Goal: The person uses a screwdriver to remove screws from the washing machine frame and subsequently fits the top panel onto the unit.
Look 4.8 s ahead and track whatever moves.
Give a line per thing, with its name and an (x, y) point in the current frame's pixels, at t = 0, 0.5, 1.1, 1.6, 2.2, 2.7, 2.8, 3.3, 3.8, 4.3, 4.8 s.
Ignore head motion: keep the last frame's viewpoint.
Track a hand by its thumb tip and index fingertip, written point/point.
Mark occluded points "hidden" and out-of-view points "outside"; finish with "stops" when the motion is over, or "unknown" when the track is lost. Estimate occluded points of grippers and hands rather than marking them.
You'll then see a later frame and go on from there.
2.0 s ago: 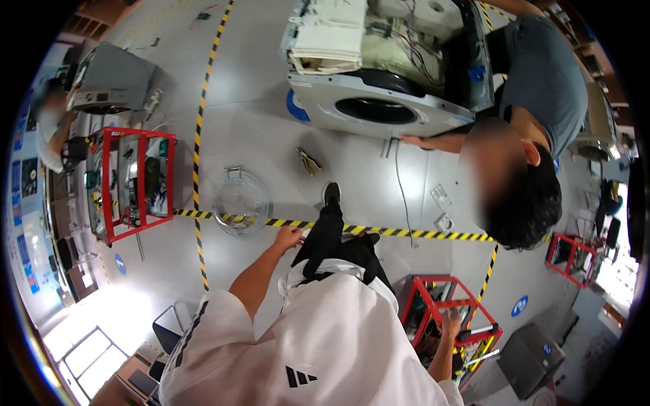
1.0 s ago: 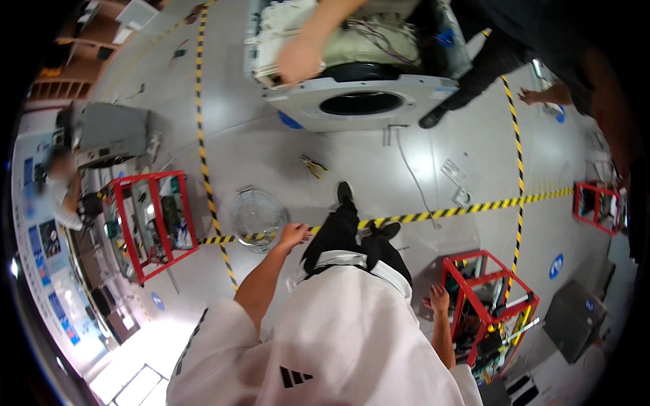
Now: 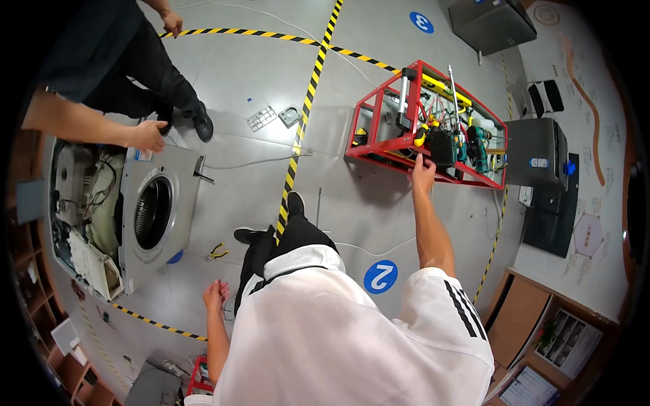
yellow and black screwdriver: (422, 132) (427, 131) (238, 241) (164, 312) (150, 303) stops
left hand: (217, 281)/(221, 281) (233, 283)/(237, 285) (207, 265)/(216, 259) (149, 302)/(154, 295) (138, 291)/(142, 285) stops
right hand: (419, 154)/(423, 162) (423, 137)/(418, 141) (269, 248)/(265, 240) (179, 318)/(182, 305) (158, 310)/(164, 305) (159, 309)/(164, 304) (158, 310)/(163, 304) (160, 310)/(165, 302) (161, 312)/(163, 300) (163, 314)/(167, 310) (164, 311)/(167, 306)

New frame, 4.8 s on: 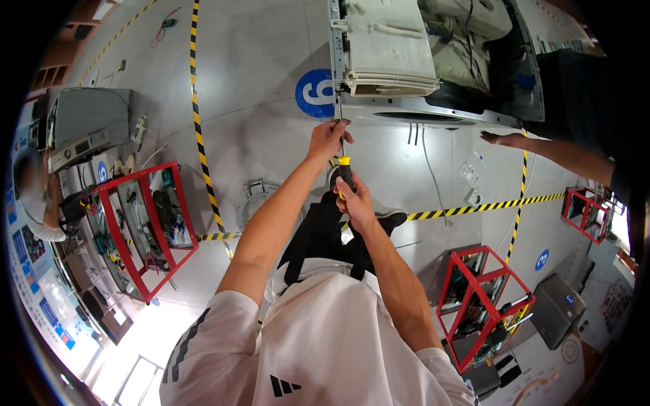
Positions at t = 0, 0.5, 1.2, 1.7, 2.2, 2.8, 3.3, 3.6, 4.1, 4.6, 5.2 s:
yellow and black screwdriver: (344, 160) (359, 158) (379, 228) (425, 267) (454, 290) (474, 294) (407, 210) (366, 176) (351, 161) stops
left hand: (344, 123)/(351, 125) (349, 120)/(359, 123) (371, 212)/(370, 216) (369, 202)/(365, 204) (346, 237)/(341, 242) (376, 239)/(371, 239) (334, 218)/(336, 219) (341, 141)/(346, 144) (349, 113)/(353, 119) stops
right hand: (339, 179)/(337, 174) (355, 181)/(370, 163) (383, 243)/(392, 230) (412, 279)/(415, 279) (443, 294)/(442, 296) (465, 295)/(461, 297) (410, 227)/(404, 229) (367, 193)/(364, 201) (349, 179)/(350, 184) (350, 177)/(350, 185) (349, 177)/(347, 178)

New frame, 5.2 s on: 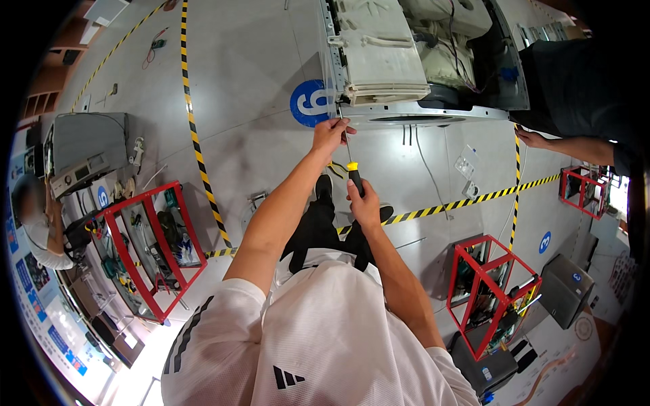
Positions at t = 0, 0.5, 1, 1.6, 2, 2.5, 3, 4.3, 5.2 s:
yellow and black screwdriver: (351, 166) (355, 165) (353, 166) (357, 166) (353, 168) (377, 200) (441, 203) (479, 209) (466, 215)
left hand: (349, 120)/(351, 123) (348, 124)/(352, 128) (348, 124)/(352, 127) (348, 123)/(354, 126) (349, 127)/(353, 130) (363, 157)/(373, 158) (397, 177)/(394, 178) (369, 241)/(364, 241) (375, 236)/(373, 238)
right hand: (354, 181)/(352, 183) (351, 182)/(361, 175) (350, 185)/(357, 178) (353, 186)/(366, 177) (364, 184)/(353, 185) (399, 213)/(382, 217) (447, 218)/(440, 209) (481, 213)/(475, 212) (468, 219)/(464, 218)

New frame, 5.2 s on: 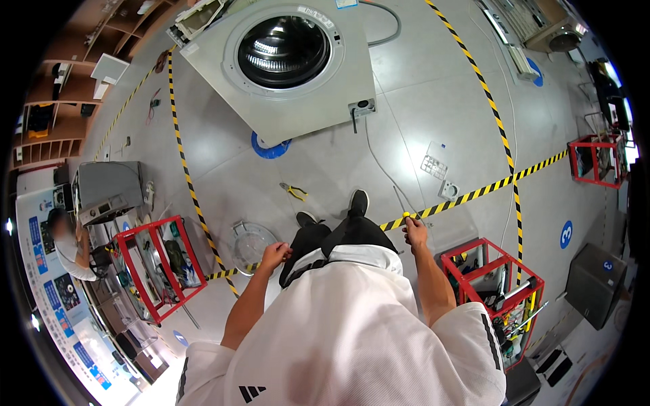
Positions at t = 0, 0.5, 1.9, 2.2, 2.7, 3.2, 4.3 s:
yellow and black screwdriver: (406, 214) (408, 232) (375, 214) (358, 254) (368, 253) (349, 221) (368, 125)
grey front-loading washing machine: (282, 63) (282, 63) (282, 63) (282, 63) (282, 63) (308, 49) (310, 49)
left hand: (287, 244)/(290, 247) (281, 236)/(285, 238) (250, 189)/(251, 195) (243, 155)/(243, 161) (271, 162)/(269, 163) (300, 120)/(314, 110) (306, 96)/(331, 92)
right hand: (407, 219)/(406, 219) (407, 231)/(405, 236) (376, 219)/(368, 221) (361, 257)/(352, 255) (368, 259)/(359, 255) (345, 220)/(342, 226) (359, 122)/(359, 125)

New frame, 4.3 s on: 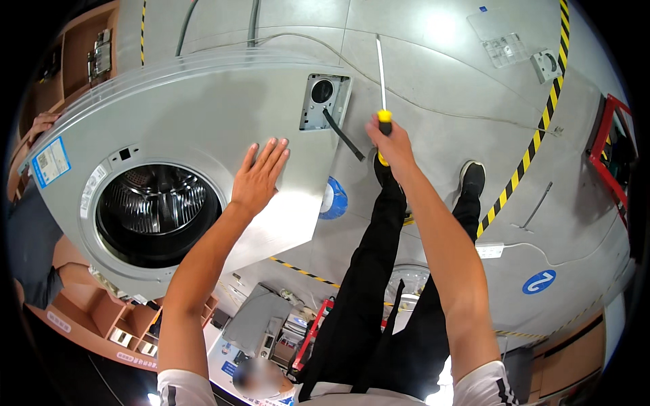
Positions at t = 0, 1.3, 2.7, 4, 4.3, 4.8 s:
yellow and black screwdriver: (385, 115) (364, 92) (356, 95) (355, 93) (356, 94) (371, 91)
grey front-loading washing machine: (188, 173) (198, 158) (203, 144) (200, 144) (200, 143) (179, 158)
left hand: (275, 190)/(287, 150) (283, 174)/(291, 142) (316, 87)/(304, 63) (308, 87)/(308, 65) (307, 87)/(308, 64) (307, 90)/(299, 78)
right hand: (370, 129)/(374, 129) (349, 108)/(350, 101) (338, 96)/(340, 107) (336, 96)/(338, 105) (336, 96)/(338, 104) (354, 95)/(357, 101)

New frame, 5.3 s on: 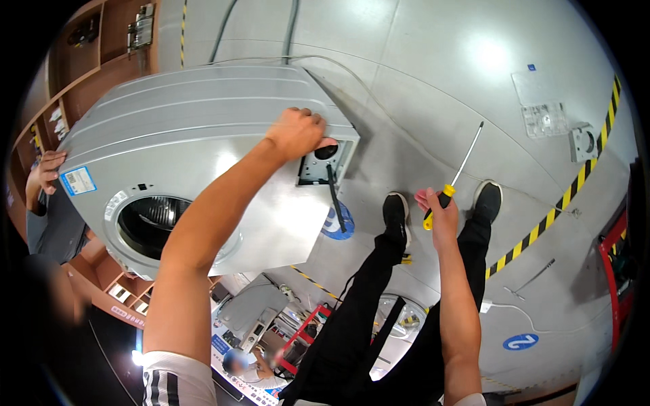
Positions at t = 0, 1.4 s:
yellow and black screwdriver: (450, 188) (446, 202)
grey front-loading washing machine: (203, 167) (234, 202)
right hand: (431, 189)/(431, 195) (433, 207)/(438, 214)

